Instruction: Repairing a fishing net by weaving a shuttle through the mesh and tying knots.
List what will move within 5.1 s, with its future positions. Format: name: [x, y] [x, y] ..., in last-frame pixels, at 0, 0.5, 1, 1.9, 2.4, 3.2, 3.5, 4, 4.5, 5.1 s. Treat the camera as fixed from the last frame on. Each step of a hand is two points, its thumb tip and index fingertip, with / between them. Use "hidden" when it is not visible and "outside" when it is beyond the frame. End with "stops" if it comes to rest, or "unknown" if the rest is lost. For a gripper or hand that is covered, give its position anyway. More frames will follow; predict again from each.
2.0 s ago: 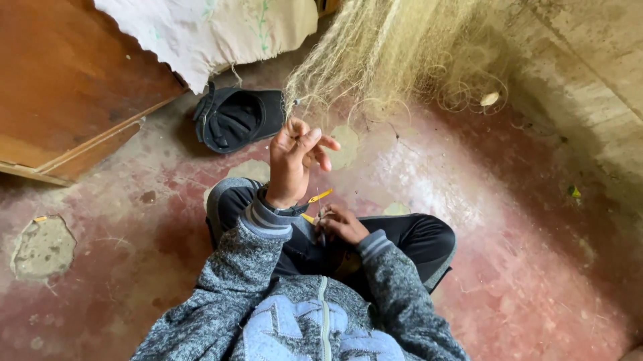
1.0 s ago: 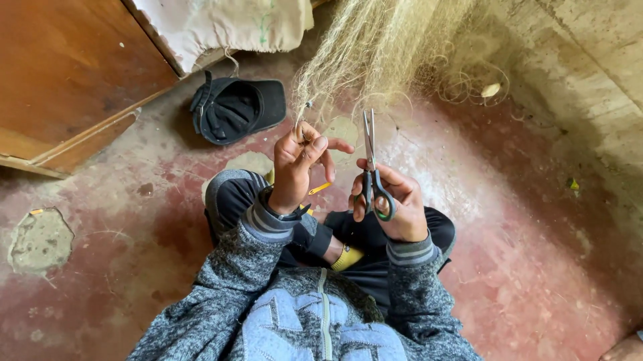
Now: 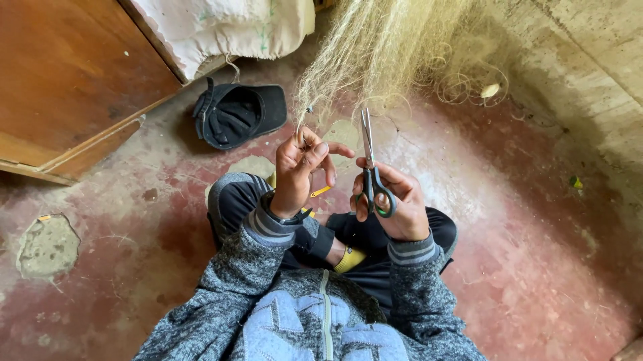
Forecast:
black-handled scissors: [371, 170] [370, 172] [401, 129] [387, 126] [384, 127] [383, 139] [393, 141] [398, 142] [413, 149] [399, 144]
pale nylon fishing net: [387, 50] [388, 48] [385, 49] [385, 49] [383, 47] [383, 42] [396, 37] [407, 39] [409, 39] [411, 45]
left hand: [322, 145]/[320, 159] [321, 146]/[318, 158] [318, 147]/[312, 154] [315, 155]/[310, 162] [310, 158]/[308, 162] [319, 136]/[321, 128] [354, 114]/[364, 95] [363, 116]/[377, 94] [362, 128]/[386, 105] [358, 132]/[383, 108]
right hand: [376, 200]/[361, 163] [372, 203]/[359, 166] [415, 147]/[411, 124] [402, 145]/[395, 122] [399, 146]/[394, 124] [390, 161]/[389, 134] [396, 160]/[398, 133] [400, 162]/[403, 136] [410, 168]/[421, 141] [397, 162]/[407, 137]

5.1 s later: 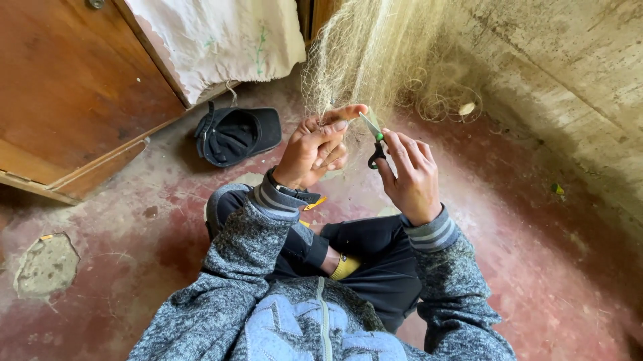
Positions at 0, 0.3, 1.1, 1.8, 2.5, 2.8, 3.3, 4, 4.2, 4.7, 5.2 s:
black-handled scissors: [379, 138] [376, 137] [433, 159] hidden hidden hidden hidden hidden hidden hidden hidden
pale nylon fishing net: [380, 54] [379, 54] [377, 56] [363, 62] [353, 75] [357, 80] [369, 82] [370, 79] [368, 79] [365, 85] [360, 81]
left hand: [343, 127]/[362, 106] [343, 129]/[362, 106] [315, 119]/[339, 94] [293, 130]/[296, 132] [290, 144]/[293, 147] [293, 147]/[294, 155] [330, 136]/[337, 127] [329, 138]/[331, 135] [327, 141]/[327, 142] [313, 139]/[322, 140] [295, 124]/[301, 118]
right hand: [379, 155]/[385, 131] [377, 155]/[382, 130] [426, 179]/[434, 157] [431, 216]/[436, 221] [345, 132]/[341, 134] [357, 146]/[356, 154] [359, 157]/[358, 168] [372, 122]/[374, 118] [348, 106]/[348, 92] [375, 141]/[371, 133] [314, 221]/[316, 206]

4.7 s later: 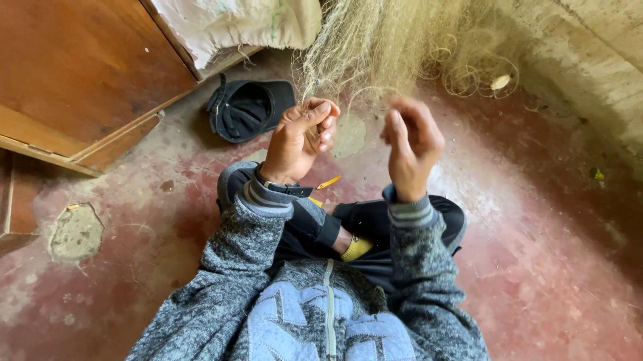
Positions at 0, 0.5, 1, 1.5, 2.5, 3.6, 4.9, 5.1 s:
orange netting shuttle: [329, 183] [329, 183] [329, 183] [353, 167] [413, 129] [411, 115] [344, 127] [349, 122]
pale nylon fishing net: [387, 45] [381, 41] [374, 48] [369, 35] [391, 51] [417, 41] [392, 38] [387, 38]
left hand: [327, 107]/[336, 109] [307, 91]/[314, 84] [300, 89]/[305, 84] [296, 84]/[300, 84] [321, 92]/[328, 96] [322, 66]/[325, 82] [351, 86]/[372, 93] [349, 91]/[352, 92]
right hand: [395, 111]/[391, 101] [329, 196]/[331, 181] [343, 179]/[350, 172] [328, 187]/[326, 179] [411, 134]/[401, 133] [408, 106]/[400, 111] [350, 130]/[346, 140] [359, 129]/[348, 131]

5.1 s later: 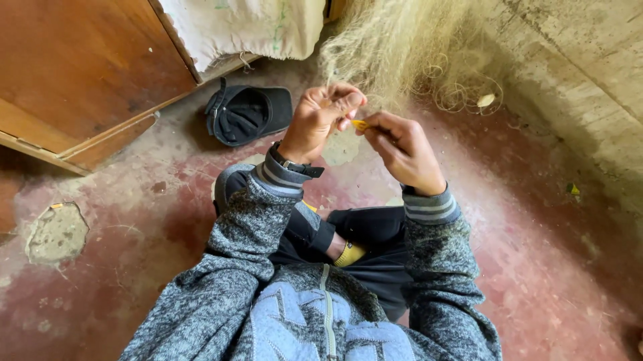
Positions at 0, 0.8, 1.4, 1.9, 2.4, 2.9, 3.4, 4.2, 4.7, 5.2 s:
orange netting shuttle: [361, 124] [438, 136] [422, 162] [431, 153] [403, 101] [365, 82] [375, 103] [391, 114] [415, 105] [409, 110]
pale nylon fishing net: [397, 48] [403, 53] [399, 55] [408, 56] [409, 48] [412, 44] [409, 45] [411, 42] [416, 43] [419, 44]
left hand: [358, 96]/[361, 97] [340, 88]/[345, 91] [337, 90]/[342, 93] [337, 89]/[341, 93] [326, 81]/[330, 90] [336, 82]/[339, 88] [336, 87]/[337, 88] [341, 85]/[345, 85] [350, 69]/[358, 62] [341, 54]/[346, 55]
right hand: [367, 132]/[357, 134] [435, 141]/[426, 140] [419, 168]/[412, 166] [432, 147]/[427, 140] [410, 111]/[401, 99] [372, 89]/[368, 80] [344, 105]/[358, 93] [364, 98]/[359, 98] [385, 94]/[385, 98] [394, 89]/[389, 94]

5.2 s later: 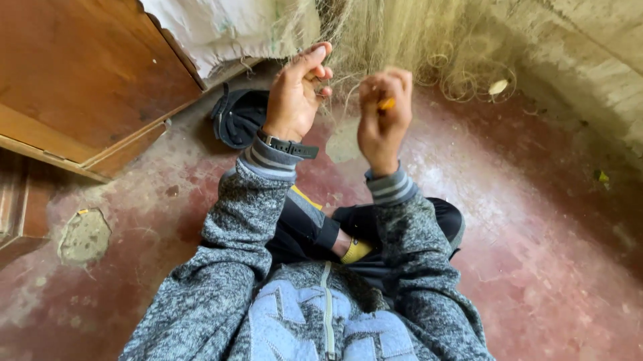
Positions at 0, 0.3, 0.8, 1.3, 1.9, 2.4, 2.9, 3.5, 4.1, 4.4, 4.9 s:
orange netting shuttle: [387, 104] [390, 87] [377, 88] [374, 89] [374, 90] [399, 91] [352, 64] [316, 106] [285, 168] [285, 186] [379, 95]
small brown mesh gauge: [317, 101] [317, 99] [315, 102] [314, 99] hidden hidden hidden hidden [330, 113] hidden hidden
left hand: [320, 54]/[326, 55] [330, 56]/[340, 54] [335, 66]/[340, 65] [331, 70]/[335, 59] [333, 65]/[337, 63] [330, 63]/[334, 62] [331, 64]/[338, 68] [335, 77]/[338, 77] [343, 73]/[347, 75] [347, 74]/[351, 74] [357, 80]/[364, 79]
right hand: [370, 84]/[366, 90] [359, 77]/[359, 82] [353, 75]/[353, 80] [351, 75]/[348, 80] [350, 76]/[350, 81] [401, 97]/[398, 89] [357, 71]/[355, 64] [311, 104]/[314, 113] [295, 162]/[282, 153] [306, 184]/[284, 179] [387, 102]/[381, 94]

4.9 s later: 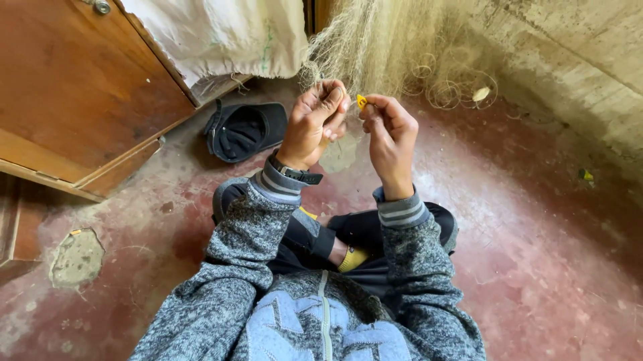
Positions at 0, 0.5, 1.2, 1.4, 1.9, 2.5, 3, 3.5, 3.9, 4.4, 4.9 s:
orange netting shuttle: [362, 102] [367, 95] [375, 136] [365, 154] [362, 183] [348, 197] [363, 213] [363, 217] [341, 224] [330, 207] [379, 164]
pale nylon fishing net: [382, 48] [377, 47] [374, 53] [372, 56] [370, 57] [372, 58] [368, 58] [366, 61] [371, 62] [368, 57] [359, 45]
left hand: [340, 89]/[347, 88] [336, 92]/[340, 92] [327, 91]/[330, 88] [326, 91]/[329, 89] [325, 90]/[328, 91] [321, 88]/[327, 88] [315, 91]/[320, 93] [325, 97]/[332, 96] [329, 88]/[330, 90] [326, 79]/[328, 80] [344, 103]/[341, 84]
right hand: [370, 108]/[363, 101] [371, 92]/[360, 82] [355, 133]/[365, 107] [347, 152]/[339, 148] [342, 171]/[331, 168] [336, 191]/[324, 187] [344, 199]/[330, 197] [348, 208]/[335, 205] [331, 215]/[315, 209] [329, 202]/[310, 192] [368, 159]/[357, 156]

